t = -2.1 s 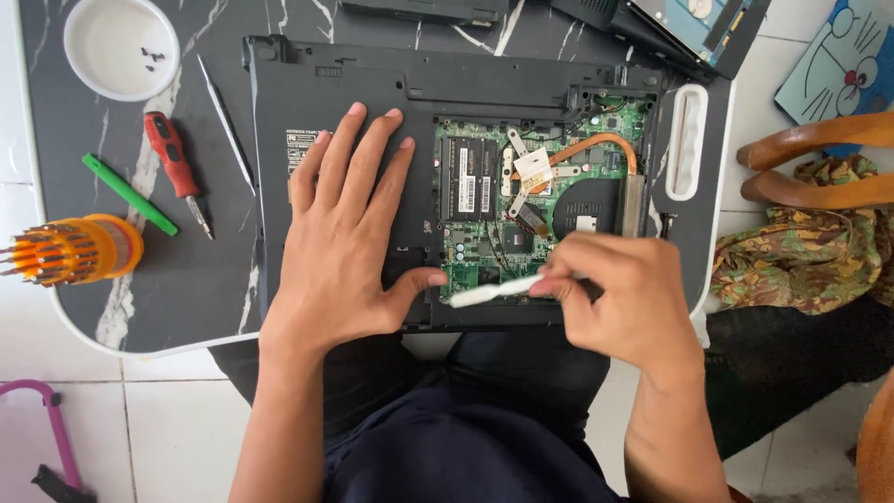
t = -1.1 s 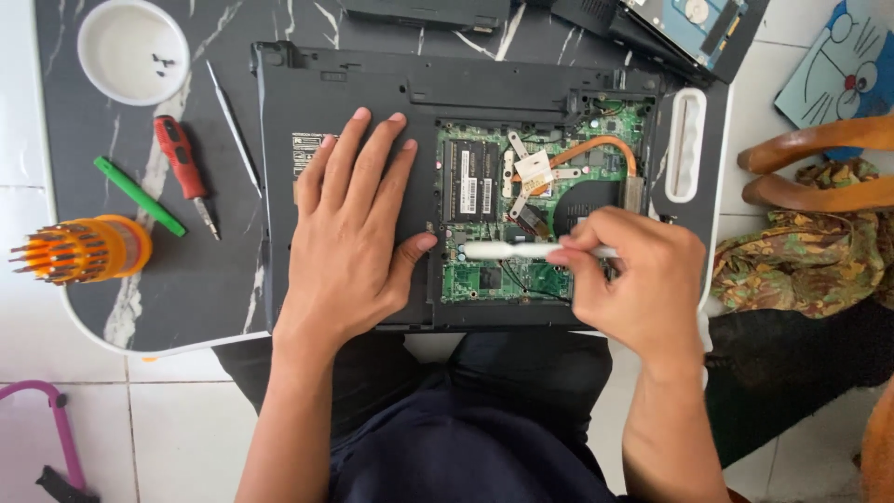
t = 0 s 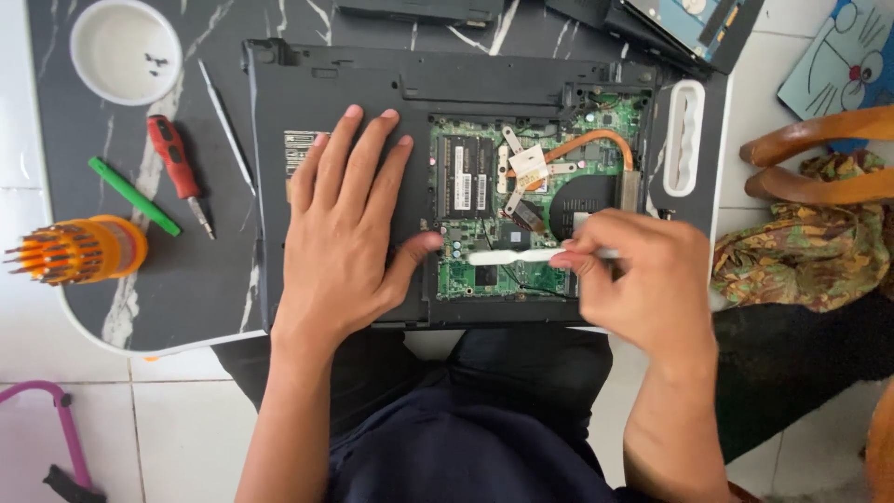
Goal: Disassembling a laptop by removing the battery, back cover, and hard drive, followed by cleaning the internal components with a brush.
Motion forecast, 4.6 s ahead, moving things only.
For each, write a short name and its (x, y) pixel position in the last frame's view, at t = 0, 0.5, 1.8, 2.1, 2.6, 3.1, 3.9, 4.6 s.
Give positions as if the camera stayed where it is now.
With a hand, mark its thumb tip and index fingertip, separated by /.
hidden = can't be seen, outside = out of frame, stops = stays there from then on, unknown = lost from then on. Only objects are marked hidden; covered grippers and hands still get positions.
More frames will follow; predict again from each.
white toothbrush: (550, 254) (610, 249) (640, 268) (640, 269) (659, 270) (687, 225) (683, 236) (682, 205)
left hand: (448, 235)/(404, 140) (460, 232)/(424, 150) (493, 273)/(520, 262) (491, 273)/(516, 263) (509, 272)/(511, 264) (506, 284)/(515, 260) (380, 247)/(296, 166) (372, 245)/(268, 158)
right hand: (576, 254)/(578, 249) (627, 251)/(644, 251) (650, 270)/(666, 270) (650, 269)/(662, 266) (667, 263)/(687, 262) (698, 223)/(716, 238) (693, 237)/(709, 244) (695, 210)/(711, 217)

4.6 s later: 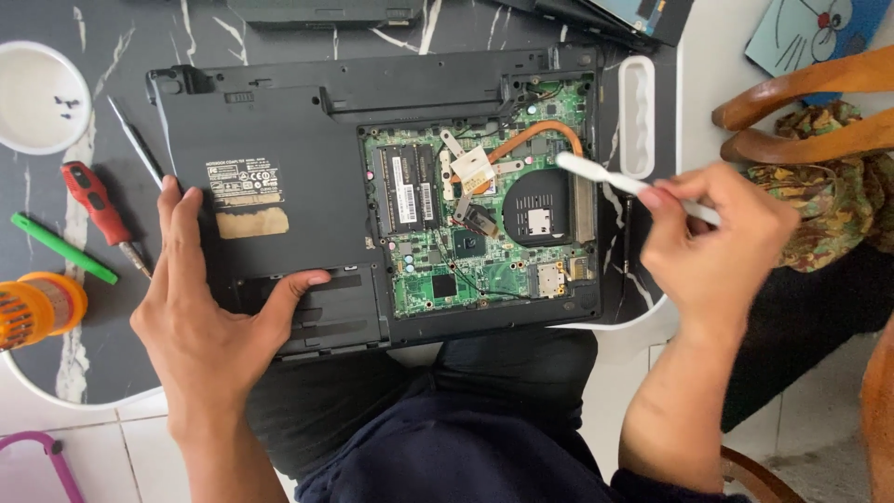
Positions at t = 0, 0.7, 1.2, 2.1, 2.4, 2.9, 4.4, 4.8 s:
white toothbrush: (640, 189) (634, 204) (627, 155) (630, 136) (640, 140) (503, 213) (643, 128) (625, 125)
left hand: (322, 266)/(189, 194) (320, 267)/(191, 192) (322, 266)/(194, 195) (323, 270)/(191, 195) (329, 270)/(197, 192) (431, 240)/(409, 173) (401, 181)/(357, 107) (389, 174)/(355, 114)
right hand: (654, 192)/(670, 199) (650, 204)/(656, 213) (640, 161)/(664, 177) (641, 140)/(661, 157) (648, 148)/(672, 163) (535, 225)/(537, 209) (651, 120)/(658, 115) (659, 132)/(652, 127)

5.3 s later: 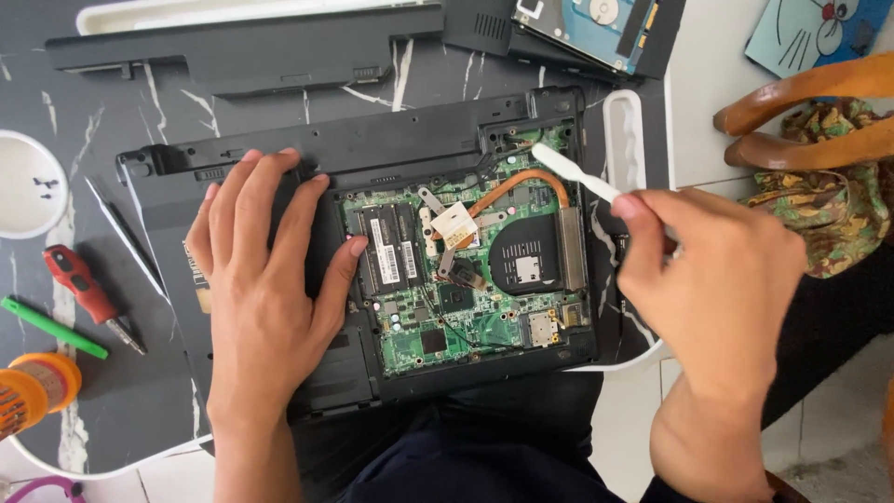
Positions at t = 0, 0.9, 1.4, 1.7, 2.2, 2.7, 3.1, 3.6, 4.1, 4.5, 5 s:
white toothbrush: (609, 193) (553, 222) (553, 213) (564, 212) (535, 223) (554, 236) (533, 263) (567, 272) (520, 290) (528, 288) (529, 295)
left hand: (361, 239)/(322, 184) (441, 258)/(445, 232) (434, 270)/(447, 244) (434, 261)/(438, 237) (444, 277)/(449, 245) (466, 306)/(438, 223) (458, 325)/(433, 228) (412, 330)/(342, 235) (405, 326)/(336, 241) (404, 323)/(336, 241) (394, 330)/(337, 242)
right hand: (635, 201)/(634, 203) (571, 222)/(579, 211) (562, 209)/(583, 216) (570, 210)/(592, 215) (559, 213)/(574, 222) (568, 226)/(583, 235) (554, 251)/(571, 253) (585, 259)/(609, 274) (537, 281)/(560, 290) (546, 278)/(570, 286) (547, 285)/(570, 295)

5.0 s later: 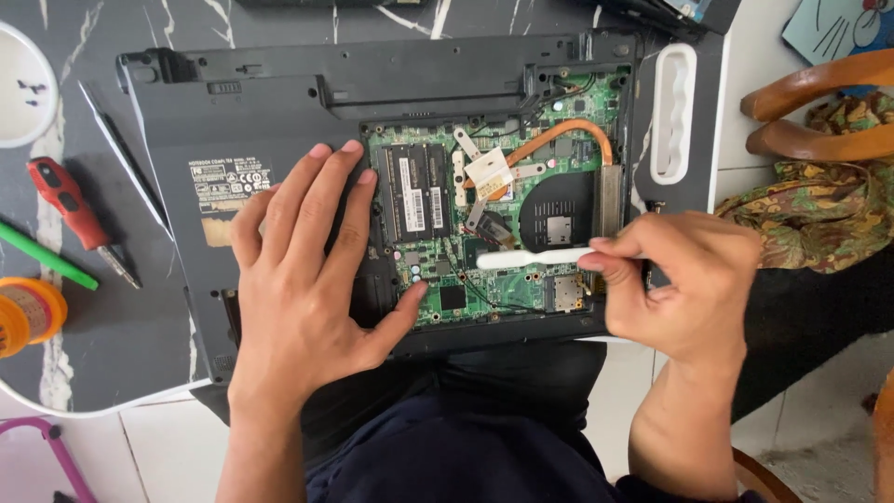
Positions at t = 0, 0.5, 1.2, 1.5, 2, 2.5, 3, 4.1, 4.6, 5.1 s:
white toothbrush: (566, 256) (579, 264) (594, 261) (598, 261) (568, 241) (366, 272) (115, 265) (137, 241) stops
left hand: (423, 278)/(372, 174) (419, 283)/(370, 177) (372, 314)/(266, 204) (300, 290)/(218, 219) (339, 289)/(269, 231) (281, 283)/(260, 264) (116, 349)/(90, 388) (334, 271)/(261, 203) (398, 249)/(358, 141) (395, 251)/(362, 152)
right hand: (586, 247)/(612, 258) (602, 253)/(623, 261) (619, 252)/(637, 255) (619, 248)/(642, 252) (581, 230)/(601, 225) (476, 258)/(476, 240) (492, 234)/(488, 223) (427, 257)/(407, 149) (431, 240)/(411, 152) (434, 246)/(410, 153)

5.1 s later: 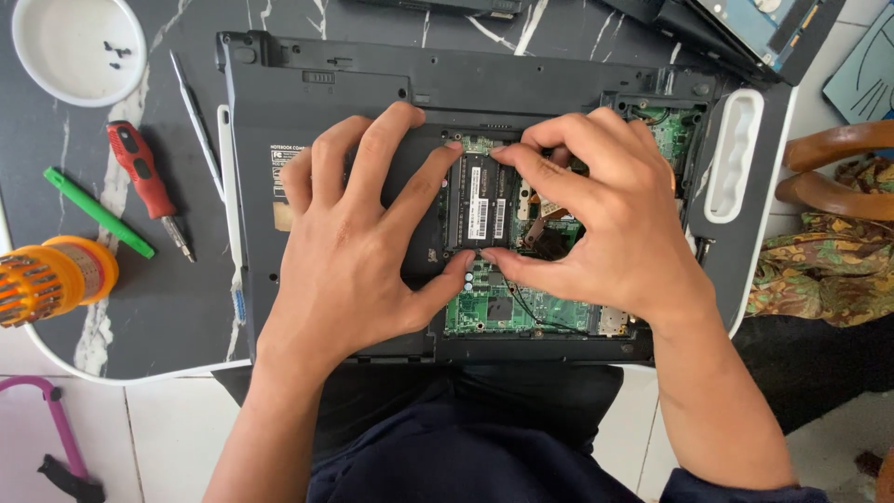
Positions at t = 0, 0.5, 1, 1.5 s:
right hand: (497, 253)/(494, 161) (529, 217)/(529, 188) (522, 202)/(523, 187) (508, 219)/(500, 213)

